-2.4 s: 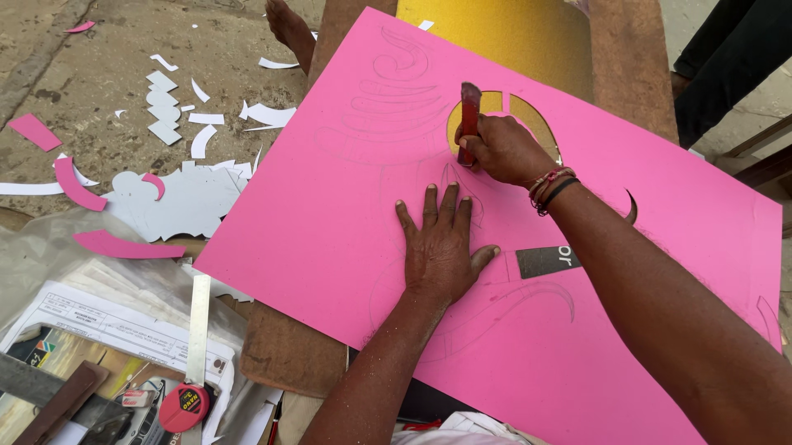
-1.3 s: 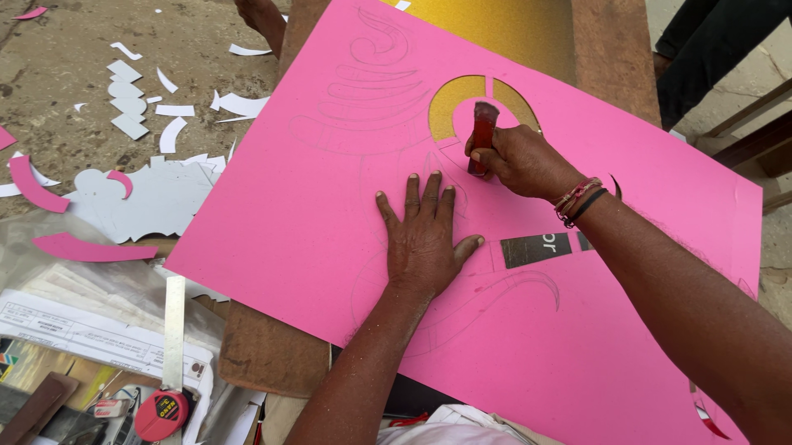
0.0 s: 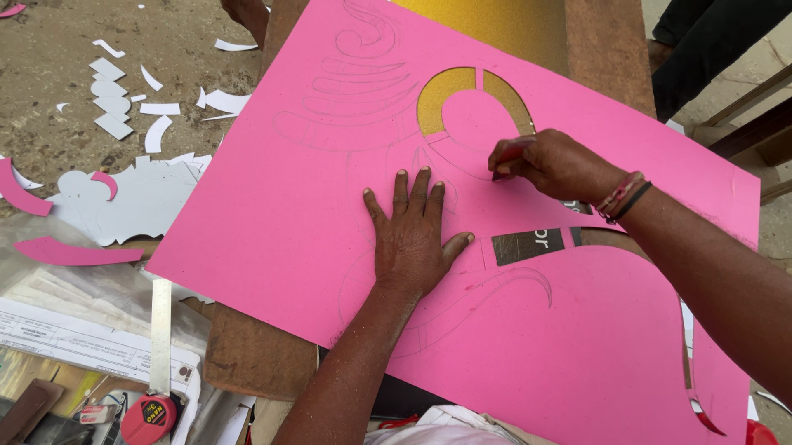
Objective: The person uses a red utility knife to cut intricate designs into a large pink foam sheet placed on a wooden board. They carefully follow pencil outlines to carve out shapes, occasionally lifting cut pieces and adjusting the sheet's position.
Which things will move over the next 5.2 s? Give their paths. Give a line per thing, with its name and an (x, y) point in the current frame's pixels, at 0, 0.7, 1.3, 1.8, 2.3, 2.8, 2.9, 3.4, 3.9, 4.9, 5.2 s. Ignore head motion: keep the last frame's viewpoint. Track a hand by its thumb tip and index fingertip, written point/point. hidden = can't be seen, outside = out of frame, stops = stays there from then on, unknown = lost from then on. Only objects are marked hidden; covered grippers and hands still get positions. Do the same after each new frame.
red utility knife: (510, 155) (484, 95) (458, 94) (471, 102) (488, 111) (508, 119) (509, 118) (520, 121) (526, 121) (545, 135) (550, 140)
left hand: (472, 239)/(435, 185) (473, 237)/(436, 182) (484, 243)/(440, 182) stops
right hand: (503, 169)/(497, 170) (469, 108)/(462, 111) (455, 112)/(455, 119) (464, 119)/(461, 124) (478, 128)/(476, 131) (496, 135)/(492, 135) (498, 136)/(495, 136) (506, 138)/(501, 141) (508, 137)/(505, 140) (524, 146)/(517, 150) (530, 149)/(520, 153)

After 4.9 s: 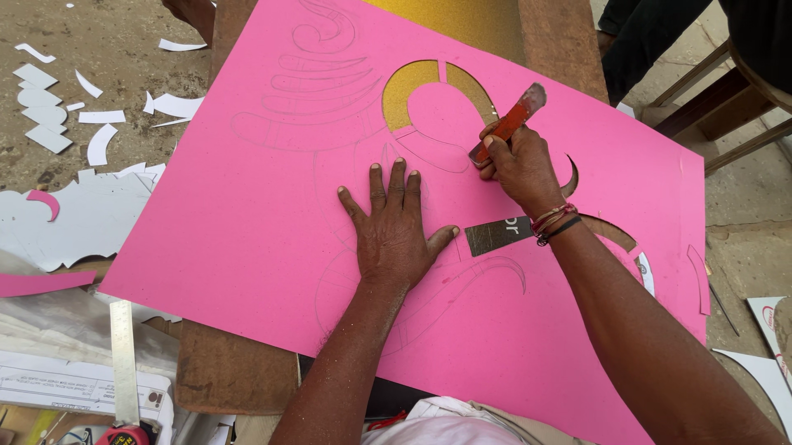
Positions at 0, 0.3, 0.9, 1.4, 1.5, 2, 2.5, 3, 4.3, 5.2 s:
red utility knife: (507, 125) (513, 130) (516, 139) (519, 144) (519, 145) (519, 148) (512, 145) (483, 101) (496, 107) (499, 117)
large pink foam sheet: (437, 210) (437, 210) (437, 210) (437, 210) (437, 210) (437, 210) (437, 210) (437, 210) (425, 230) (399, 210)
left hand: (458, 233)/(410, 174) (459, 232)/(410, 175) (459, 230)/(410, 173) (460, 229)/(410, 172) (460, 229)/(411, 171) (460, 226)/(409, 169) (456, 224)/(408, 169) (451, 228)/(402, 173) (193, 129)/(193, 117) (135, 120)/(108, 124)
right hand: (489, 137)/(483, 141) (495, 140)/(486, 144) (494, 145)/(487, 152) (493, 148)/(489, 158) (495, 149)/(492, 159) (492, 151)/(487, 157) (487, 151)/(483, 155) (467, 105)/(455, 104) (472, 111)/(461, 111) (471, 124)/(459, 120)

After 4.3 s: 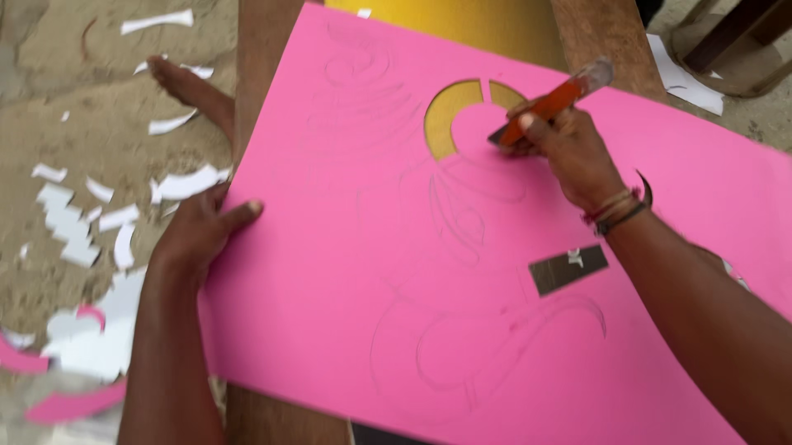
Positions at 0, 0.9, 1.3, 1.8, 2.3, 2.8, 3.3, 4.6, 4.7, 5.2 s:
red utility knife: (551, 104) (558, 116) (578, 91) (718, 51) (696, 44) (662, 38) (664, 42) (742, 36) (748, 34) (493, 98)
large pink foam sheet: (496, 245) (462, 223) (498, 216) (468, 222) (451, 227) (436, 252) (449, 254) (485, 249) (486, 246) (488, 228)
left hand: (260, 201)/(255, 186) (210, 204)/(188, 212) (446, 221)/(408, 169) (422, 238)/(385, 190) (414, 241)/(374, 193) (431, 242)/(388, 198) (230, 204)/(192, 211) (270, 173)/(239, 166) (274, 170)/(238, 157) (495, 222)/(430, 176)
right hand: (525, 116)/(511, 116) (529, 132)/(512, 128) (559, 104)/(549, 103) (690, 60)/(682, 63) (667, 54)/(665, 56) (637, 49)/(630, 61) (646, 53)/(634, 64) (711, 41)/(696, 48) (721, 35)/(705, 41) (474, 116)/(466, 114)

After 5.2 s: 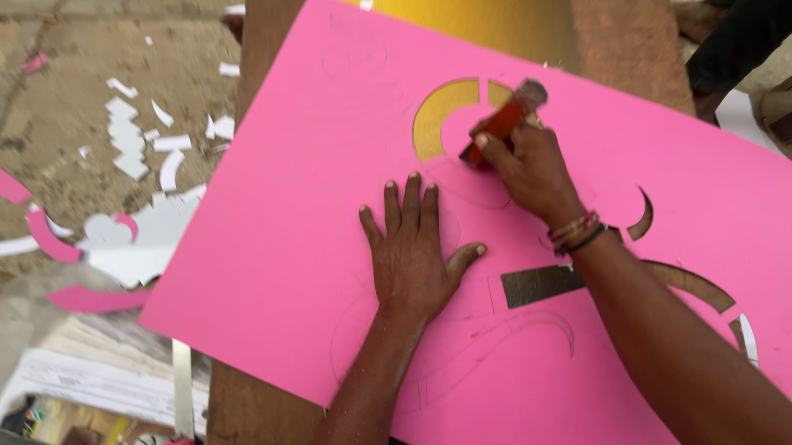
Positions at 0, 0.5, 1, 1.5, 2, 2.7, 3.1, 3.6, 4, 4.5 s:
red utility knife: (504, 121) (470, 117) (451, 122) (469, 131) (484, 136) (503, 138) (513, 132) (533, 138) (549, 147) (555, 171)
right hand: (480, 135)/(475, 133) (455, 134)/(451, 133) (450, 141)/(453, 145) (468, 152)/(471, 153) (483, 158)/(489, 159) (500, 160)/(506, 162) (506, 157)/(509, 164) (516, 159)/(515, 169) (527, 165)/(524, 176) (530, 181)/(526, 189)

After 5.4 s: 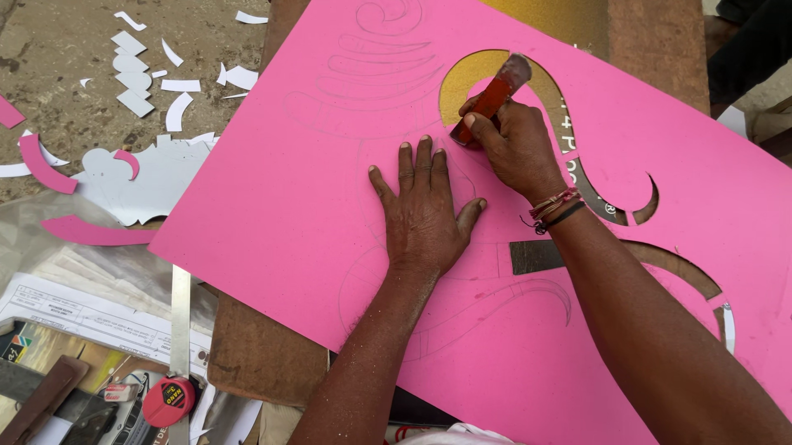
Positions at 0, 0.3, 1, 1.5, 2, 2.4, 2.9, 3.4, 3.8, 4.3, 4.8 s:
red utility knife: (491, 99) (488, 100) (463, 103) (495, 128) (514, 145) (522, 150) (528, 154) (542, 165) (532, 215) (553, 174) (477, 97)
left hand: (484, 201)/(435, 149) (483, 201)/(434, 149) (493, 216)/(431, 146) (493, 216)/(431, 149) (494, 217)/(432, 150) (495, 218)/(433, 150) (494, 217)/(432, 150) (494, 215)/(432, 148) (489, 210)/(429, 145) stops
right hand: (473, 115)/(467, 112) (466, 115)/(463, 113) (458, 127)/(468, 132) (484, 149)/(494, 157) (506, 165)/(523, 175) (516, 170)/(514, 170) (521, 176)/(517, 174) (533, 175)/(516, 169) (535, 195)/(514, 185) (535, 171)/(529, 162) (460, 109)/(458, 110)

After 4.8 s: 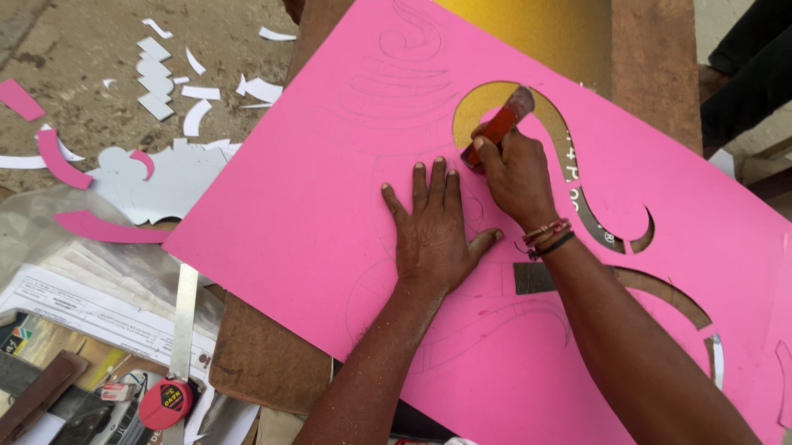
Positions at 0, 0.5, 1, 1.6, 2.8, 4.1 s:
red utility knife: (499, 127) (474, 112) (498, 148) (530, 180) (549, 249) (590, 157)
left hand: (501, 237)/(447, 170) (503, 243)/(448, 170) (503, 243)/(448, 172) (502, 244)/(447, 174) (502, 243)/(450, 173) (513, 257)/(467, 180)
right hand: (481, 137)/(479, 138) (467, 134)/(471, 146) (494, 169)/(500, 179) (524, 198)/(523, 199) (546, 226)/(534, 216) (571, 168)/(563, 163)

